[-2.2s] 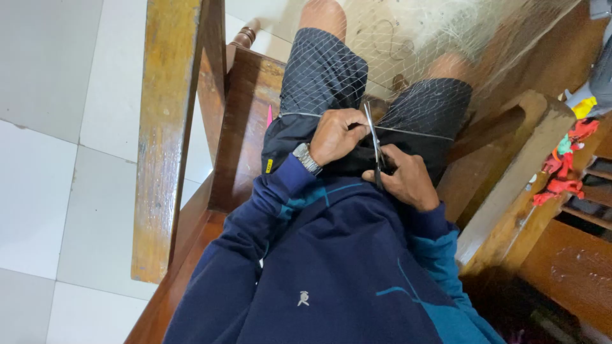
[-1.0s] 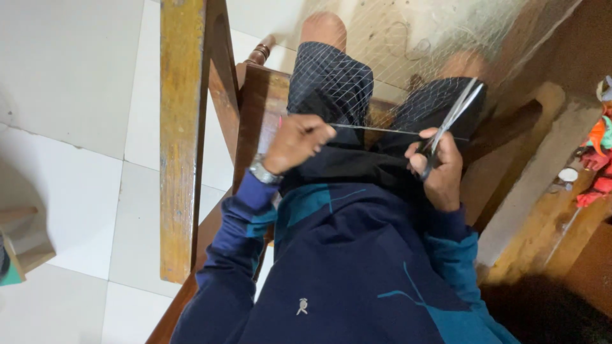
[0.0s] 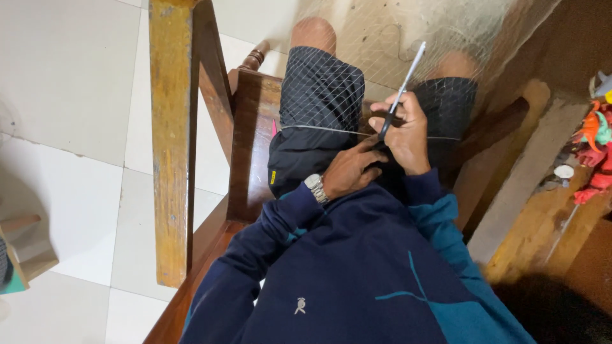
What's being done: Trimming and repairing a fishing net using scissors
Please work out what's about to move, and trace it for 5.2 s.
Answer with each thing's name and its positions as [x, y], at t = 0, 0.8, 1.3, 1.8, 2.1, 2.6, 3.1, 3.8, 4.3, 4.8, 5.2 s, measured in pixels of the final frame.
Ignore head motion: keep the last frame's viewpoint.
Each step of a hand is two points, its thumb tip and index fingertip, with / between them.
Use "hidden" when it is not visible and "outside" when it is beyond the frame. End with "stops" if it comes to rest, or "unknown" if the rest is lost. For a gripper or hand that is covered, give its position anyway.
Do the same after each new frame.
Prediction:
black-handled scissors: [399, 97] [432, 130] [481, 143] [506, 147] [499, 148] [485, 145] [443, 140] [367, 151] [363, 134] stops
left hand: [383, 171]/[389, 158] [375, 166]/[381, 158] [358, 147]/[364, 140] [379, 117]/[373, 104] [390, 105]/[391, 102] [395, 119]/[397, 117] [391, 131]/[393, 119] [303, 117]/[304, 119] stops
right hand: [369, 118]/[386, 101] [389, 140]/[409, 130] [455, 166]/[456, 141] [484, 179]/[476, 148] [474, 179]/[468, 150] [459, 178]/[457, 150] [420, 175]/[417, 147] [374, 161]/[352, 163] [367, 138]/[347, 144] [364, 137]/[347, 142] [362, 138]/[348, 143]

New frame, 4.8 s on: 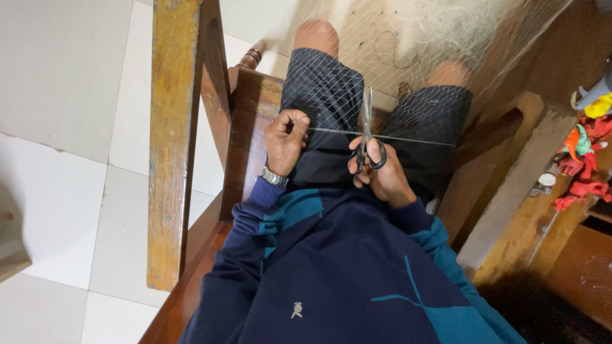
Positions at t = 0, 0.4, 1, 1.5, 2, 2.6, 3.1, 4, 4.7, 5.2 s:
black-handled scissors: [367, 136] [367, 136] [380, 137] [391, 165] [417, 148] [414, 123] [406, 147] [402, 152] [387, 148] [384, 147]
left hand: [306, 118]/[306, 120] [306, 118]/[306, 120] [306, 117]/[307, 119] [343, 110]/[346, 107] [355, 145]/[358, 139] [367, 122]/[365, 114] [365, 122]/[366, 116] [367, 122]/[369, 117] stops
right hand: [370, 140]/[351, 144] [367, 140]/[352, 145] [371, 149]/[365, 153] [384, 192]/[381, 186] [407, 178]/[411, 165] [384, 138]/[398, 124] [393, 178]/[402, 157] [389, 183]/[401, 163] [378, 176]/[391, 156] [375, 175]/[386, 153]

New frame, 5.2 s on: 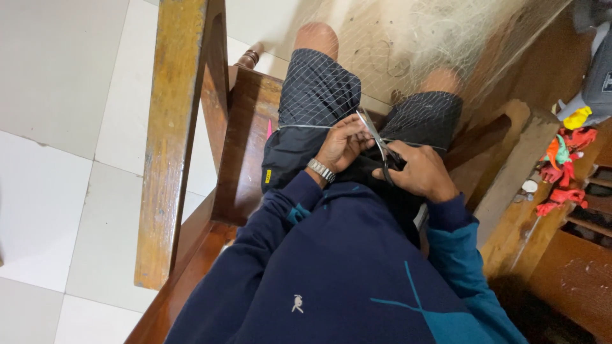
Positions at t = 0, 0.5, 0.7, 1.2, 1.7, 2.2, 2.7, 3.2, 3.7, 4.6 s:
black-handled scissors: [382, 145] [382, 145] [382, 145] [392, 144] [413, 158] [409, 157] [397, 161] [381, 153] [379, 151] [424, 129]
left hand: [363, 124]/[368, 120] [366, 125]/[369, 120] [365, 124]/[368, 120] [364, 122]/[366, 119] [359, 127]/[367, 116] [371, 130]/[371, 123] [369, 126]/[371, 123] [369, 127]/[371, 125] [370, 129]/[373, 125] [361, 140]/[367, 120]
right hand: [372, 172]/[382, 151] [373, 172]/[382, 148] [372, 172]/[380, 150] [377, 175]/[387, 154] [397, 188]/[403, 170] [396, 188]/[402, 171] [389, 192]/[396, 173] [373, 186]/[381, 168] [369, 181]/[377, 166] [389, 150]/[406, 130]

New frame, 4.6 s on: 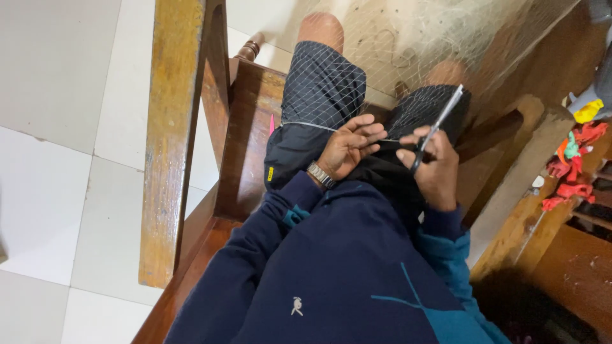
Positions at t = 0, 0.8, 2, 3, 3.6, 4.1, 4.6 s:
black-handled scissors: [432, 130] [418, 121] [421, 102] [384, 84] [365, 88] stops
translucent fishing net: [406, 71] [396, 69] [395, 65] [409, 67] [417, 71] [425, 73] [437, 75]
left hand: [366, 139]/[373, 119] [370, 129]/[370, 117] [373, 126]/[369, 116] [369, 139]/[367, 127] [367, 122]/[372, 107] [360, 116]/[366, 112] [373, 122]/[373, 120]
right hand: [396, 151]/[414, 131] [381, 142]/[399, 122] [383, 123]/[400, 109] [375, 112]/[376, 92] [368, 116]/[368, 97] [368, 110]/[367, 88] [365, 106]/[366, 87]

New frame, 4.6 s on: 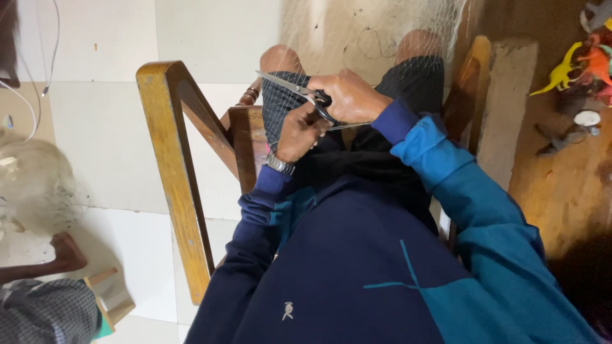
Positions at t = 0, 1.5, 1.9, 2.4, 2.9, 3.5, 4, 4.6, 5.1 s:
black-handled scissors: [306, 94] [360, 149] [366, 145] [354, 145] [362, 140] [354, 143] [348, 142] [346, 142] [361, 144]
translucent fishing net: [368, 59] [361, 61] [359, 61] [359, 61] [352, 61] [357, 60] [355, 62] [353, 62] [359, 61]
right hand: [315, 110]/[309, 94] [355, 181]/[369, 165] [360, 176]/[368, 162] [349, 173]/[360, 161] [358, 171]/[363, 159] [350, 171]/[354, 164] [345, 167]/[353, 160] [348, 167]/[354, 159] [359, 174]/[360, 165]

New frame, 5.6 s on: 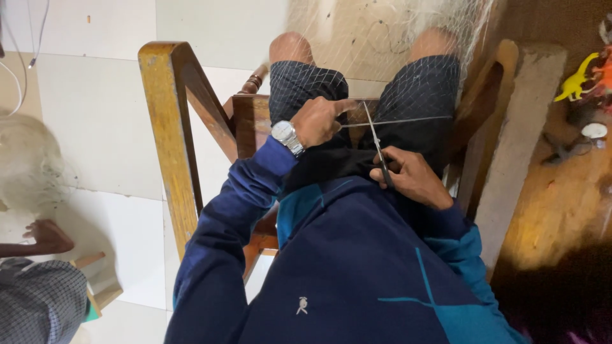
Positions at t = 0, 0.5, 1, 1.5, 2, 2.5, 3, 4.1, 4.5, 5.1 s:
black-handled scissors: [377, 142] [376, 143] [368, 152] [359, 145] [354, 144] [356, 146] [357, 145] [363, 149] [360, 142] [366, 142]
left hand: [340, 124]/[357, 106] [339, 118]/[339, 120] [336, 115]/[334, 117] [336, 119]/[340, 121] [337, 121]/[342, 122] [337, 120]/[339, 122] [339, 121]/[341, 123] [344, 108]/[346, 111] [344, 113]/[345, 117] [341, 113]/[343, 114]
right hand: [370, 173]/[371, 164] [370, 174]/[371, 163] [365, 180]/[366, 175] [353, 174]/[362, 163] [351, 175]/[358, 165] [354, 176]/[360, 169] [355, 175]/[359, 166] [377, 158]/[353, 166] [375, 148]/[347, 159] [379, 163]/[351, 158]

